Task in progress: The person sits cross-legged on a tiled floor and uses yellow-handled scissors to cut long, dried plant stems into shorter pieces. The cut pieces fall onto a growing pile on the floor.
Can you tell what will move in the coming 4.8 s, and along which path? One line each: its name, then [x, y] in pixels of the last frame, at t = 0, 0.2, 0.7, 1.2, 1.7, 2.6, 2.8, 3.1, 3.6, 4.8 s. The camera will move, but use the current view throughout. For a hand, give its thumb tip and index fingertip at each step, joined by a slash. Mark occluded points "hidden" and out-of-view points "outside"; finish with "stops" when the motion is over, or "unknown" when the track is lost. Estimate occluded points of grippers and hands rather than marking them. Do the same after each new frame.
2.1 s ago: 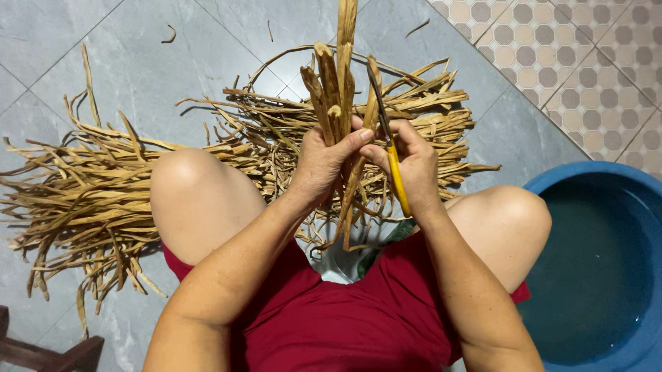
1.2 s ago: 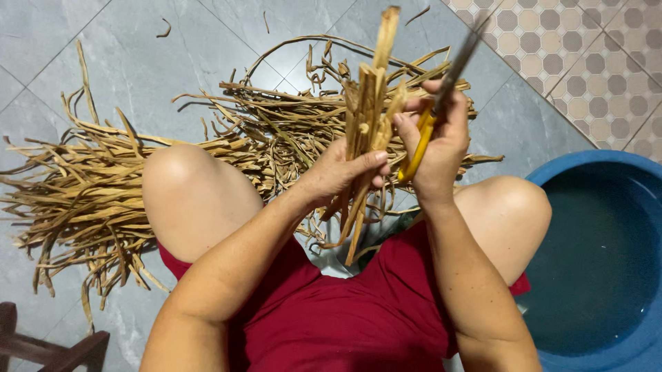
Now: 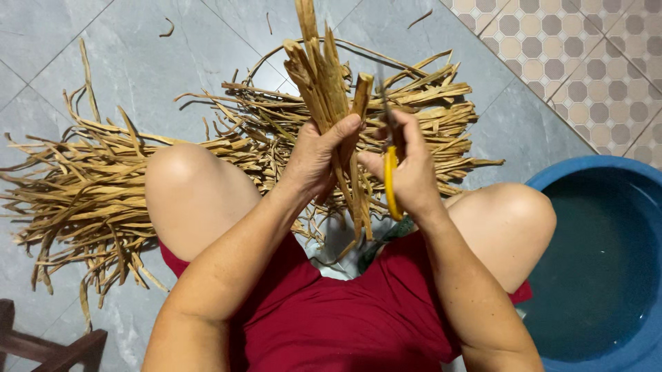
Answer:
yellow-handled scissors: [391, 147] [379, 150] [377, 144] [382, 141] [404, 125] [420, 123] [431, 119] [417, 125] [374, 147] [382, 141]
bunch of dried plant stems: [337, 129] [335, 131] [338, 130] [344, 131] [355, 143] [362, 148] [357, 145] [352, 138] [334, 127] [338, 129]
left hand: [353, 119]/[354, 116] [352, 118]/[352, 113] [355, 118]/[357, 116] [363, 125]/[367, 122] [366, 132]/[379, 132] [385, 159]/[381, 124] [374, 148]/[379, 137] [371, 137]/[374, 133] [353, 124]/[357, 114] [356, 128]/[357, 123]
right hand: [360, 155]/[386, 113] [348, 162]/[374, 121] [350, 151]/[362, 130] [358, 143]/[367, 129] [375, 136]/[392, 112] [388, 130]/[405, 106] [399, 129]/[415, 105] [383, 130]/[407, 100] [344, 166]/[378, 116] [357, 142]/[367, 127]

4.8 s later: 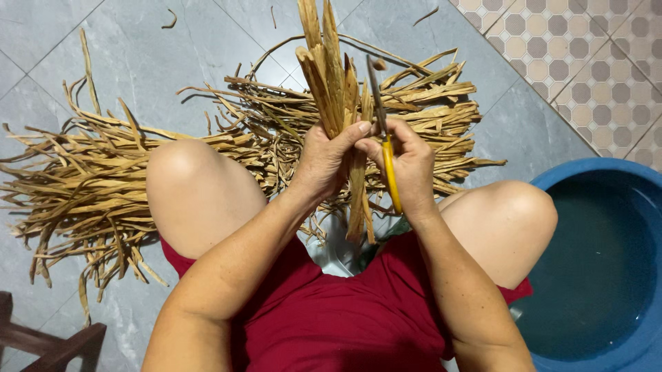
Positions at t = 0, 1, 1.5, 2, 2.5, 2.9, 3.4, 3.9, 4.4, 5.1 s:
yellow-handled scissors: [386, 139] [426, 131] [438, 121] [408, 128] [376, 144] [377, 143] [391, 136] [418, 123] [408, 131] [427, 126]
bunch of dried plant stems: [342, 126] [371, 148] [369, 143] [350, 134] [338, 123] [338, 125] [345, 129] [358, 140] [373, 145] [346, 133]
left hand: [360, 125]/[361, 120] [387, 164]/[386, 139] [371, 140]/[386, 137] [364, 132]/[368, 129] [354, 118]/[357, 111] [352, 117]/[356, 115] [362, 127]/[367, 122] [379, 144]/[384, 133] [377, 162]/[373, 125] [366, 129]/[363, 127]
right hand: [361, 140]/[372, 125] [394, 129]/[425, 104] [404, 132]/[420, 103] [374, 136]/[400, 105] [342, 159]/[377, 118] [349, 150]/[368, 124] [365, 138]/[376, 125] [390, 130]/[411, 105] [376, 135]/[404, 108] [395, 133]/[413, 108]

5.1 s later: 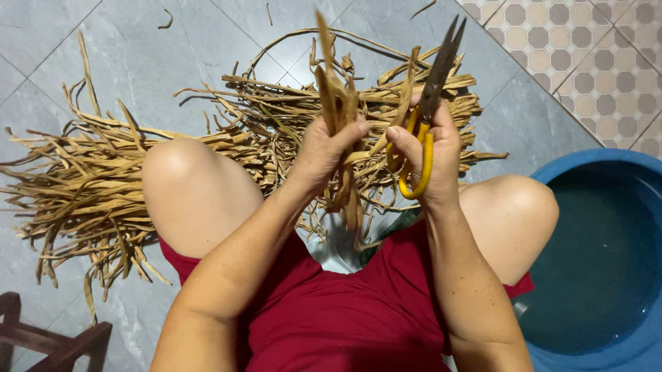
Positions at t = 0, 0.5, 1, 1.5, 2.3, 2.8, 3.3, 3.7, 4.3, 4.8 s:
yellow-handled scissors: [424, 120] [440, 120] [401, 132] [379, 145] [420, 124] [460, 106] [412, 153] [417, 149] [424, 116] [395, 126]
bunch of dried plant stems: [343, 129] [318, 116] [331, 122] [334, 125] [349, 140] [355, 176] [353, 176] [358, 165] [341, 135] [378, 112]
left hand: [364, 125]/[361, 123] [341, 107]/[334, 100] [348, 112]/[350, 99] [350, 119]/[358, 110] [371, 138]/[378, 129] [376, 190]/[377, 188] [374, 184]/[375, 181] [382, 182]/[385, 148] [367, 120]/[366, 105] [378, 148]/[342, 69]
right hand: [392, 128]/[411, 103] [408, 121]/[436, 99] [369, 147]/[388, 108] [349, 155]/[368, 117] [384, 130]/[407, 103] [429, 122]/[441, 73] [408, 160]/[398, 117] [410, 151]/[403, 113] [386, 146]/[404, 98] [362, 133]/[382, 97]

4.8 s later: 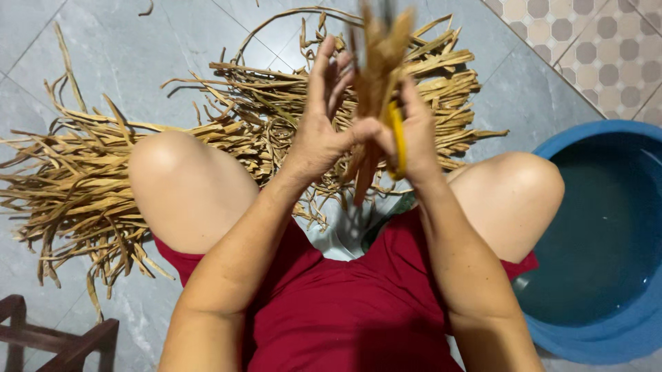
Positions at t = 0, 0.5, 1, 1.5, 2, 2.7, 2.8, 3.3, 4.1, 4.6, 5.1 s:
yellow-handled scissors: [393, 107] [509, 68] [429, 114] [389, 108] [400, 114] [428, 104] [453, 95] [401, 90] [338, 153] [358, 117] [355, 125]
bunch of dried plant stems: [374, 93] [297, 59] [158, 60] [187, 70] [185, 70] [171, 61] [151, 61] [158, 74] [118, 74] [122, 78] [113, 74]
left hand: [376, 131]/[335, 49] [312, 73]/[329, 72] [114, 42]/[121, 22] [156, 49]/[167, 37] [151, 49]/[163, 34] [140, 39]/[155, 24] [109, 39]/[119, 27] [100, 46]/[112, 40] [52, 54]/[59, 41] [59, 61]/[67, 49] [51, 57]/[54, 45]
right hand: [359, 117]/[378, 77] [490, 74]/[500, 40] [404, 122]/[414, 87] [366, 119]/[373, 95] [375, 122]/[378, 102] [424, 104]/[406, 93] [444, 98]/[428, 86] [397, 87]/[381, 80] [328, 146]/[325, 146] [338, 115]/[343, 109] [340, 118]/[339, 128]

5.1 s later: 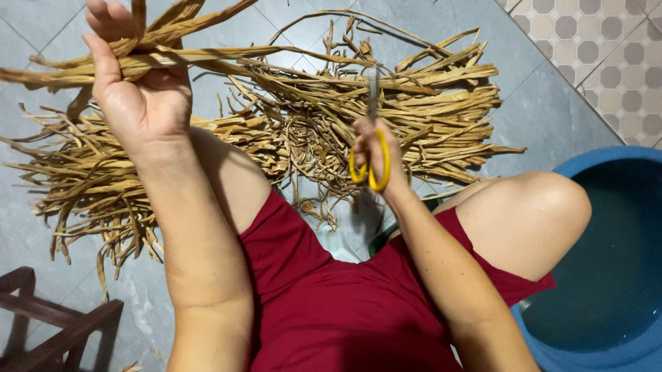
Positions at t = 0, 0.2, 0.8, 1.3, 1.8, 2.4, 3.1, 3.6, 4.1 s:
yellow-handled scissors: [371, 130] [324, 161] [332, 124] [334, 126] [352, 122] [419, 98] [573, 146] [616, 189] [600, 136]
bunch of dried plant stems: [143, 60] [147, 63] [80, 118] [53, 128] [62, 125] [61, 87] [147, 131] [178, 146] [176, 133]
left hand: [86, 39]/[91, 28] [86, 34]/[96, 26] outside outside outside outside unknown
right hand: [358, 122]/[355, 131] [312, 154]/[309, 159] [313, 121]/[327, 106] [312, 125]/[327, 106] [333, 122]/[341, 117] [410, 84]/[408, 90] [614, 128]/[593, 123] [636, 183]/[623, 190] [630, 115]/[611, 128]

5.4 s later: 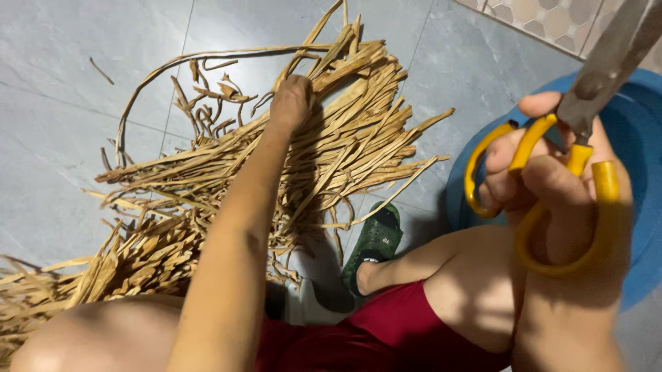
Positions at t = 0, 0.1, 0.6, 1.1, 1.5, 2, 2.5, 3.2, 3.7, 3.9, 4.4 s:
yellow-handled scissors: [564, 134] [568, 134] [564, 122] [438, 107] [332, 115] [326, 134] [301, 133] [317, 141] [304, 149] stops
bunch of dried plant stems: [305, 91] [302, 92] [293, 93] [211, 66] [272, 141] [261, 151] [267, 142] [271, 147] [256, 154] stops
left hand: [316, 92]/[308, 79] [309, 101]/[301, 79] [303, 105]/[303, 81] [247, 81]/[251, 64] [296, 152]/[295, 141] [255, 157]/[268, 141] [286, 163]/[287, 155] [182, 137]/[157, 96] [257, 150]/[255, 130] [255, 142]/[251, 124] [256, 147]/[241, 134]
right hand: [541, 160]/[537, 120] [541, 163]/[536, 122] [533, 137]/[531, 94] [414, 122]/[419, 79] [304, 137]/[312, 92] [285, 133]/[293, 99] [273, 148]/[270, 105] [278, 154]/[272, 113] [274, 164]/[270, 130] [266, 164]/[266, 130] [266, 164]/[271, 128]

